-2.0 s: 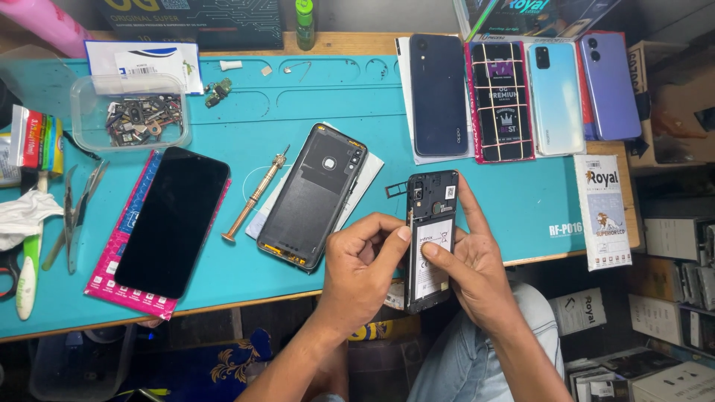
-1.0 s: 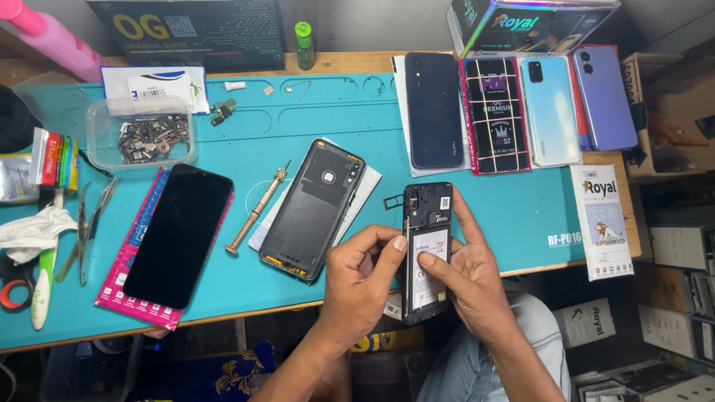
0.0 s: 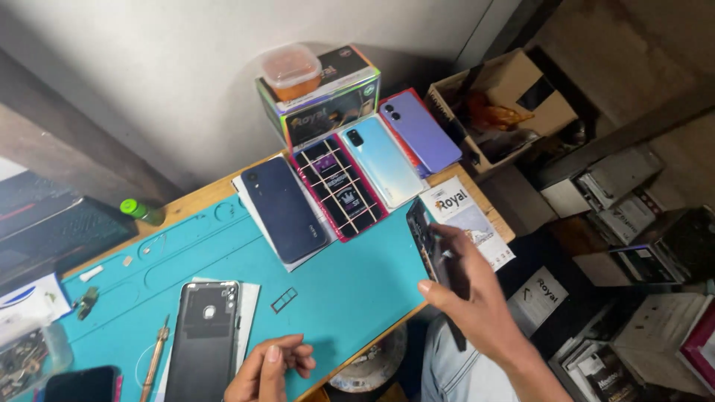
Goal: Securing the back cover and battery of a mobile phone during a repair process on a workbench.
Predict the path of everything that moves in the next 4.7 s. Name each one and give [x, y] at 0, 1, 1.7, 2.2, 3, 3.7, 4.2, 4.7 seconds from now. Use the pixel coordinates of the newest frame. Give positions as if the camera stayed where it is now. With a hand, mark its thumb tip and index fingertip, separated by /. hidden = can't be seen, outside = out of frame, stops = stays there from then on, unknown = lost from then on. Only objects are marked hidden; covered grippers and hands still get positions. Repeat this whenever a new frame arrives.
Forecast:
opened black phone with white battery: [433, 268] [454, 221] [436, 249] [433, 249] [464, 219] [479, 221] [479, 221] hidden
black phone back cover: [204, 341] [204, 341] [204, 341] [204, 341] [236, 346] [412, 283] [472, 241] [486, 213]
small black SIM tray: [284, 299] [284, 299] [286, 300] [363, 267] [496, 210] stops
left hand: [275, 350]/[299, 339] [275, 349]/[293, 341] [280, 301]/[274, 306] [232, 335]/[228, 345] [197, 378]/[196, 364] [385, 293]/[386, 290] [436, 280]/[432, 275] [408, 343]/[401, 315]
right hand: [421, 280]/[426, 233] [447, 242]/[472, 198] [426, 281]/[448, 225] [418, 284]/[443, 231] [457, 249]/[482, 204] [444, 302]/[447, 273] [508, 264]/[499, 242] [526, 222]/[512, 204]

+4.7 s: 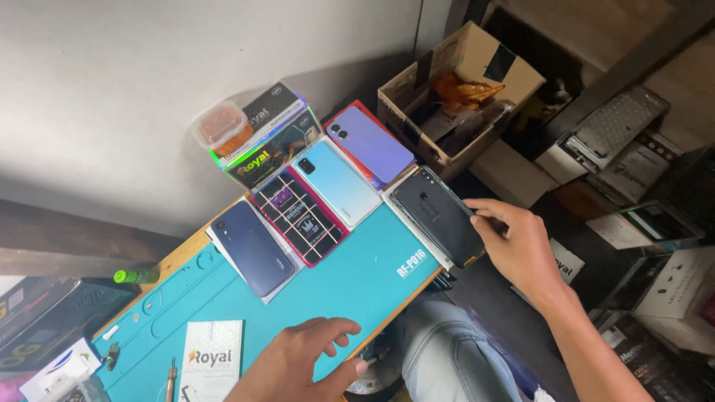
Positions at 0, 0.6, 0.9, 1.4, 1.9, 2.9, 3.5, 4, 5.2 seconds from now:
white Royal LCD envelope: [211, 362] [211, 362] [211, 362] [211, 362] [214, 390] outside [240, 386] [286, 361] [386, 278]
left hand: [360, 362]/[361, 333] [294, 401]/[293, 373] outside/[282, 390] outside outside outside outside outside outside
right hand: [476, 221]/[464, 203] [477, 227]/[468, 209] [476, 230]/[472, 213] [355, 342]/[346, 332] outside/[277, 380] outside outside/[229, 375] [298, 399]/[285, 357] outside

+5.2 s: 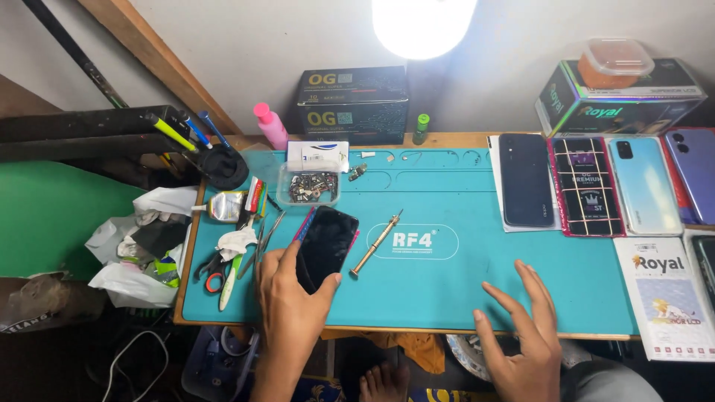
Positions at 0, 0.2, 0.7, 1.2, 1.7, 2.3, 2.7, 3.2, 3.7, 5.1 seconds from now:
opened Infinix phone: [325, 248] [327, 249] [432, 285] [507, 297] [526, 287] [464, 258] [460, 265] [459, 266] [457, 270] [456, 276]
pink and blue HX pouch: [304, 229] [304, 229] [304, 229] [303, 271] [469, 276] [465, 330] stops
Infinix phone battery: hidden hidden [427, 296] [504, 306] [523, 296] [464, 267] [461, 276] [459, 277] [459, 281] [458, 288]
left hand: [336, 276]/[296, 242] [334, 275]/[305, 249] [423, 316]/[407, 285] [293, 272]/[278, 267] [461, 304]/[442, 263] [436, 241]/[440, 237] [439, 245]/[440, 235] [437, 245]/[441, 237] [436, 248]/[439, 246] [434, 252]/[435, 250]
right hand: [480, 312]/[482, 288] [460, 312]/[458, 292] [450, 251]/[418, 220] [505, 254]/[489, 227] [527, 288]/[523, 263] [463, 261]/[458, 231] [467, 264]/[457, 237] [480, 263]/[460, 236] [481, 263]/[452, 242] [477, 268]/[447, 238]

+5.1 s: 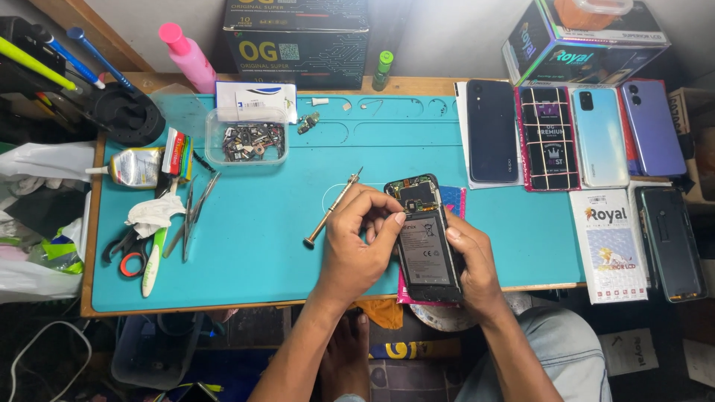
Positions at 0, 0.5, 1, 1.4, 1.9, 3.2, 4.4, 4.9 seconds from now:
opened Infinix phone: [422, 238] [443, 228] [465, 216] [498, 208] [500, 225] [475, 222] [440, 240] [441, 225]
pink and blue HX pouch: [451, 203] [451, 203] [451, 203] [451, 203] [451, 203] [451, 203] [451, 203] [413, 229]
Infinix phone battery: [425, 250] [443, 239] [461, 228] [480, 221] [473, 235] [358, 266] [370, 273] [369, 283]
left hand: [399, 213]/[400, 210] [404, 217]/[409, 210] [408, 239]/[416, 228] [434, 278]/[439, 238] [431, 277]/[435, 233] [375, 267]/[365, 222] [377, 265]/[383, 239] [365, 269]/[382, 252]
right hand: [446, 228]/[412, 196] [476, 217]/[445, 192] [499, 215]/[448, 192] [549, 217]/[473, 186] [542, 261]/[492, 191] [532, 208]/[451, 192] [440, 259]/[485, 203] [395, 249]/[469, 189]

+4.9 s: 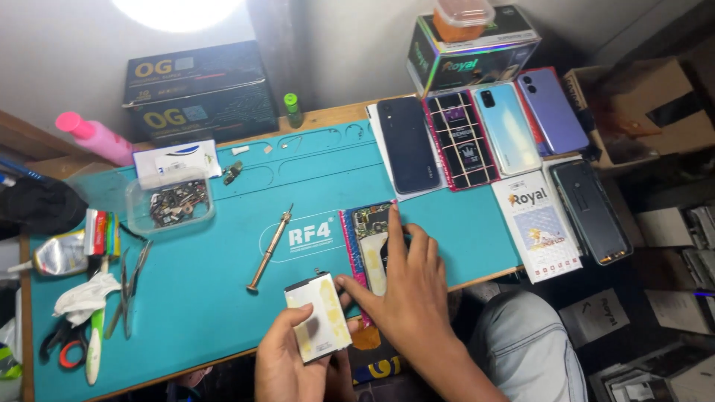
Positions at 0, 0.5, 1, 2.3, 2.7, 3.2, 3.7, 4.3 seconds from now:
opened Infinix phone: [374, 246] [409, 251] [477, 226] [494, 241] stops
pink and blue HX pouch: [351, 255] [395, 247] [459, 218] [457, 252] stops
Infinix phone battery: [318, 317] [304, 317] [315, 313] [358, 300] [342, 297] [357, 296] [363, 272] [366, 290]
left hand: [309, 306]/[329, 282] [325, 291]/[335, 266] [338, 292]/[333, 267] [342, 290]/[346, 281] [319, 285]/[328, 275] [330, 288]/[334, 265] [338, 308]/[346, 291] [345, 301]/[346, 288]
right hand: [340, 277]/[396, 204] [403, 266]/[458, 212] [467, 251]/[508, 207] [359, 286]/[352, 271] [374, 303]/[356, 276] [380, 293]/[355, 269] [390, 273]/[376, 258] [386, 275]/[372, 273]

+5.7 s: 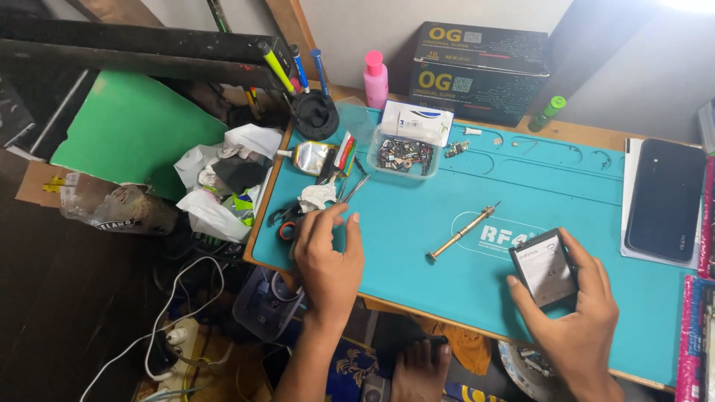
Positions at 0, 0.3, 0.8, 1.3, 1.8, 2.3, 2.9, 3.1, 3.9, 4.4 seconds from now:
Infinix phone battery: [545, 270] [551, 271] [561, 270] [560, 269] [562, 267] [547, 270] [529, 270] [530, 271] [538, 275] [531, 272]
gold precision screwdriver: [463, 232] [463, 232] [463, 232] [463, 232] [463, 232] [463, 232] [463, 232] [463, 232] [456, 225] [384, 215]
flat metal pry blade: hidden hidden hidden hidden [278, 194] [365, 218] [482, 251] [488, 257] [432, 240] [459, 239]
black curved tweezers: [338, 210] [338, 210] [353, 196] [356, 215] stops
left hand: [350, 215]/[346, 208] [390, 222]/[391, 215] [339, 220]/[341, 208] [285, 212]/[287, 192] [263, 204]/[267, 200] [404, 254]/[418, 245] [491, 267]/[491, 241] [492, 268]/[499, 248] [438, 237]/[436, 235] [453, 249]/[462, 228]
right hand: [514, 281]/[562, 231] [520, 280]/[571, 234] [526, 277]/[580, 233] [526, 275]/[584, 234] [526, 274]/[584, 233] [514, 284]/[564, 237] [512, 289]/[535, 238] stops

